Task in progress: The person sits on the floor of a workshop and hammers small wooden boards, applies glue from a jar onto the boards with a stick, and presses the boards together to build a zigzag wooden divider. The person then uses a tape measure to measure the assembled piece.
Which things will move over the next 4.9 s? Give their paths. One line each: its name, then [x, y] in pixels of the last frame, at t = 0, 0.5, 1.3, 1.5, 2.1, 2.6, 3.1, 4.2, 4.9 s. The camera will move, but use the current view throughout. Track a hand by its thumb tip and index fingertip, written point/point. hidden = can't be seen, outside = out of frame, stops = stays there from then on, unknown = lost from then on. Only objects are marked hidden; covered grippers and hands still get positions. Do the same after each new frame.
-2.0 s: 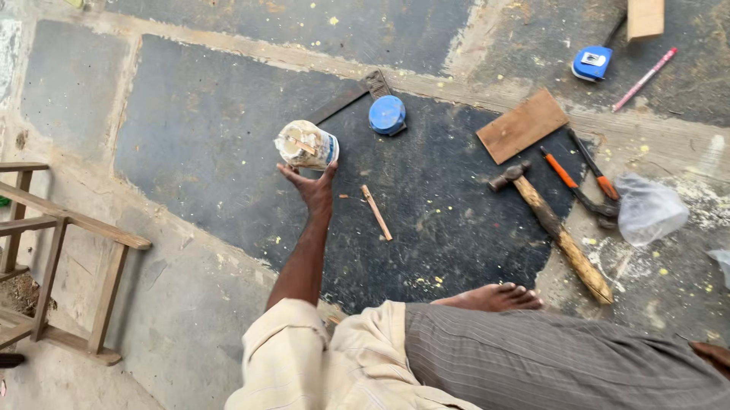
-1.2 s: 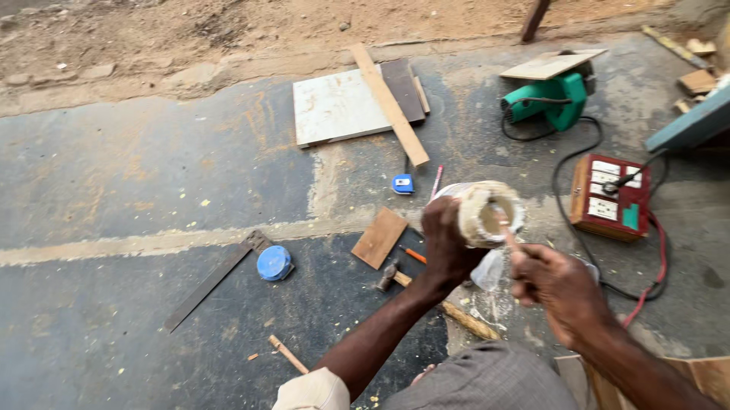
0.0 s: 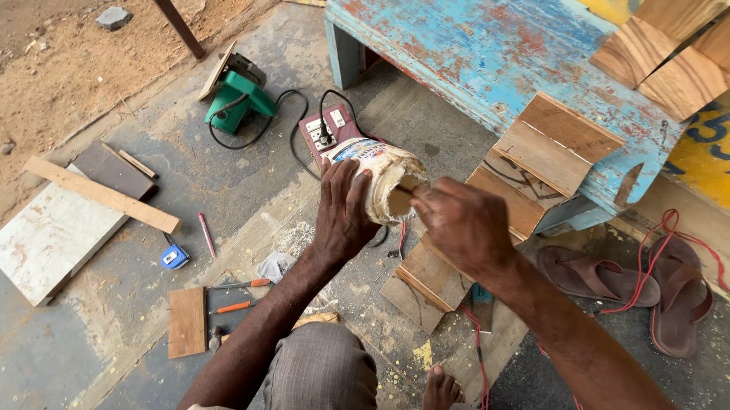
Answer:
white glue jar: [382, 179] [376, 173] [377, 185] [375, 188] [380, 191] [384, 193] [385, 194] [367, 194] [366, 191]
wooden glue stick: [408, 192] [467, 210] [577, 130] [588, 137] [618, 171] [616, 170] [592, 158] [550, 147] [549, 139]
left hand: [394, 210]/[363, 172] [392, 201]/[346, 152] [394, 222]/[358, 157] [390, 227]/[359, 160] [396, 230]/[364, 164] [401, 231]/[375, 167] [404, 231]/[378, 172] [384, 234]/[356, 171] [383, 230]/[359, 168]
right hand: [415, 205]/[421, 197] [516, 214]/[512, 212] [599, 149]/[606, 141] [611, 160]/[619, 153] [643, 195]/[656, 186] [631, 201]/[642, 190] [606, 181]/[614, 169] [559, 177]/[572, 167] [544, 160]/[554, 153]

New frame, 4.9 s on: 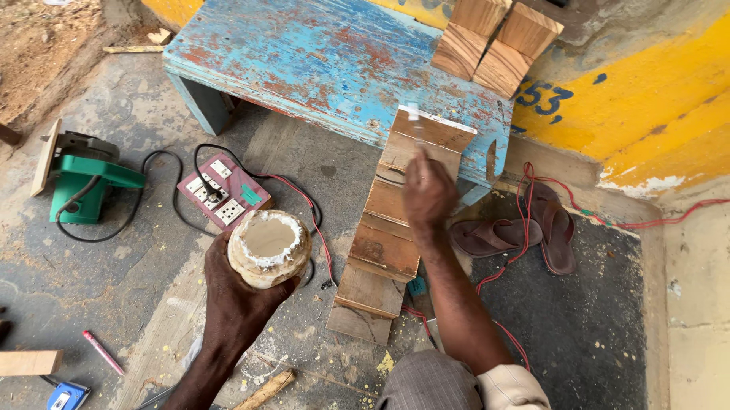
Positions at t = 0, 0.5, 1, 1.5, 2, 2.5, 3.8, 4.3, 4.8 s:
white glue jar: [269, 247] [273, 250] [269, 253] [276, 252] [281, 257] [278, 256] outside hidden hidden
wooden glue stick: [417, 133] [423, 128] [468, 148] [480, 149] [489, 158] [461, 144] outside hidden hidden
small rectangular plywood board: outside outside outside outside outside outside outside outside [115, 392]
wooden-handled hammer: [265, 392] [265, 392] [265, 392] [265, 392] [265, 392] [265, 392] [265, 392] outside [354, 402]
left hand: [300, 279]/[254, 227] [303, 282]/[258, 229] [296, 284]/[255, 232] [307, 287]/[257, 232] [310, 289]/[261, 230] [307, 290]/[266, 233] outside outside [95, 400]/[92, 386]
right hand: [419, 157]/[425, 149] [411, 155]/[417, 146] [466, 172]/[471, 159] [482, 183]/[488, 169] [494, 186]/[498, 173] [471, 173]/[476, 159] [283, 298]/[286, 290] [277, 408]/[252, 406] [398, 404]/[380, 380]

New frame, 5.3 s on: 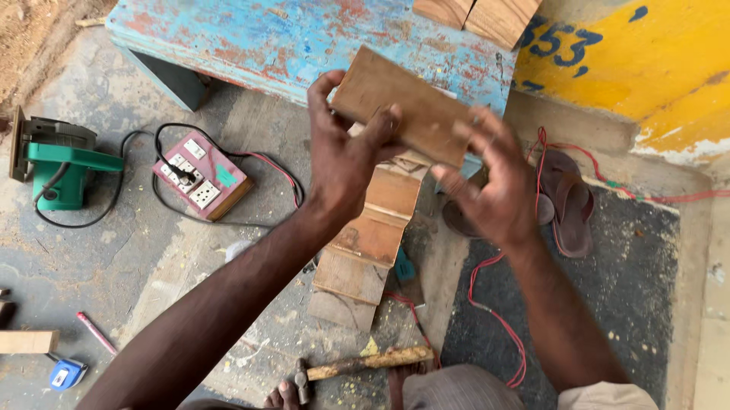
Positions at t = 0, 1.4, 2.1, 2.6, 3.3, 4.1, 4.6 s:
small rectangular plywood board: [404, 106] [416, 63] [415, 65] [418, 60] [421, 66] stops
left hand: [392, 115]/[345, 78] [368, 84]/[367, 60] [365, 85]/[362, 55] [365, 72]/[361, 74] [389, 27]/[377, 59] [398, 37]/[386, 68] [398, 37]/[385, 70]
right hand: [427, 185]/[452, 129] [445, 112]/[449, 81] [454, 110]/[460, 92] [457, 109]/[463, 91] [454, 108]/[461, 91] [443, 104]/[458, 93] [423, 175]/[437, 155]

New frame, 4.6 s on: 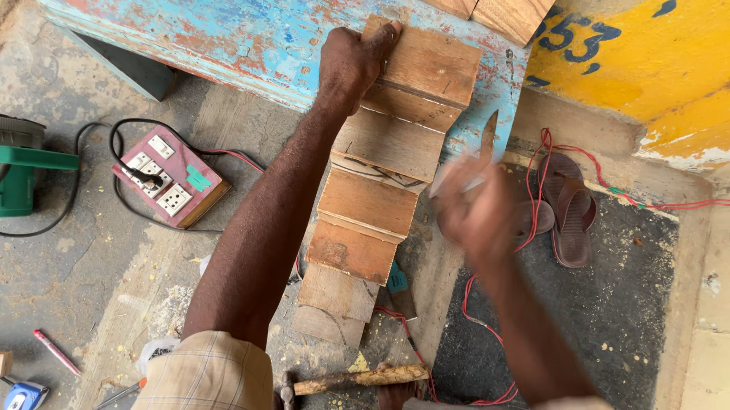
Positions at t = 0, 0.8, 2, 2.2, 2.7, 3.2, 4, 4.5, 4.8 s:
wooden-handled hammer: [354, 380] [523, 190] [610, 61] [529, 102] [614, 63] [538, 91] [521, 106] [511, 113] [510, 113]
right hand: [422, 191]/[438, 168] [528, 239]/[542, 206] [590, 114]/[630, 67] [537, 148]/[556, 102] [572, 121]/[603, 75] [559, 144]/[572, 105] [538, 150]/[552, 105] [523, 151]/[538, 108] [528, 152]/[542, 113]

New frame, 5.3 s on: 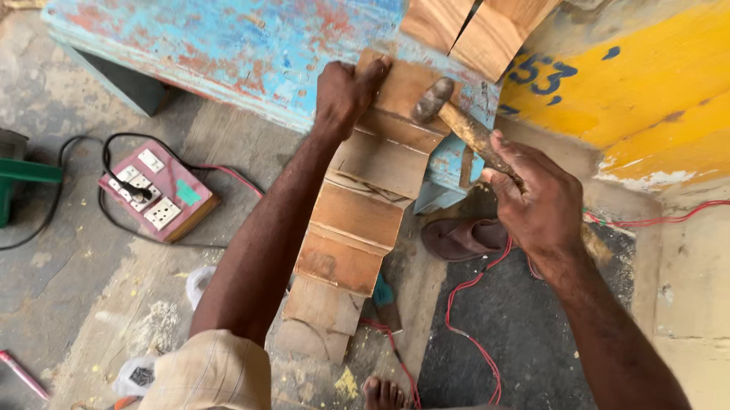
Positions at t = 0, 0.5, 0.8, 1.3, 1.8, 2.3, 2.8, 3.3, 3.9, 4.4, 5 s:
small rectangular plywood board: [405, 90] [405, 87] [406, 86] [403, 85] [420, 92] [419, 93] [418, 93] [416, 95] [419, 92] stops
wooden-handled hammer: [479, 139] [529, 156] [522, 159] [490, 148] [461, 80] [472, 65] [461, 84] [450, 100] [485, 83] [476, 86] [434, 121]
left hand: [387, 60]/[371, 97] [365, 91]/[362, 59] [368, 100]/[373, 73] [352, 70]/[352, 54] [380, 37]/[375, 74] [382, 38]/[376, 74] [385, 38]/[372, 77] [386, 39]/[376, 66] [380, 41]/[371, 76] stops
right hand: [489, 174]/[500, 140] [522, 191]/[549, 152] [517, 198]/[543, 160] [489, 180]/[510, 138] [467, 122]/[478, 75] [471, 111]/[480, 68] [482, 125]/[487, 87] [471, 135]/[474, 99] [466, 131]/[461, 108] [463, 130]/[469, 103] [460, 160]/[456, 128]

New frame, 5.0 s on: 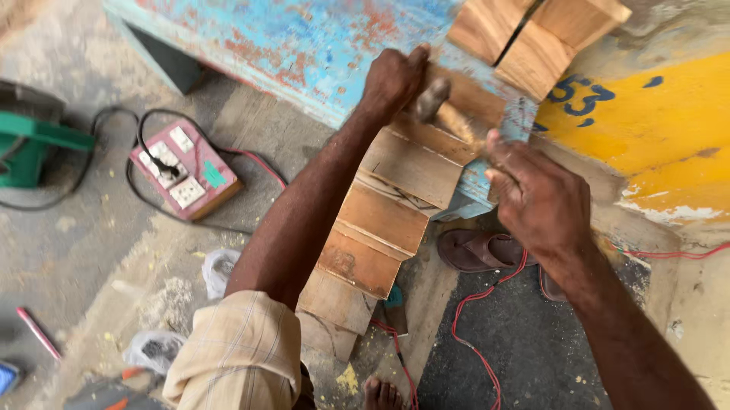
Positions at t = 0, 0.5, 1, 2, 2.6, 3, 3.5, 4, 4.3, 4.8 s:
small rectangular plywood board: [460, 101] [444, 97] [444, 97] hidden hidden hidden hidden hidden hidden hidden
wooden-handled hammer: [479, 139] [497, 401] outside hidden hidden hidden hidden hidden hidden hidden
zigzag wooden divider: [383, 216] [383, 216] [384, 217] [27, 398] outside outside outside outside outside outside
left hand: [425, 46]/[407, 82] [340, 114]/[333, 131] [347, 236]/[351, 226] [174, 355]/[147, 327] outside outside outside outside outside outside
right hand: [498, 179]/[498, 148] [395, 366]/[403, 363] [461, 353]/[471, 336] [154, 196]/[122, 175] outside outside outside outside outside outside

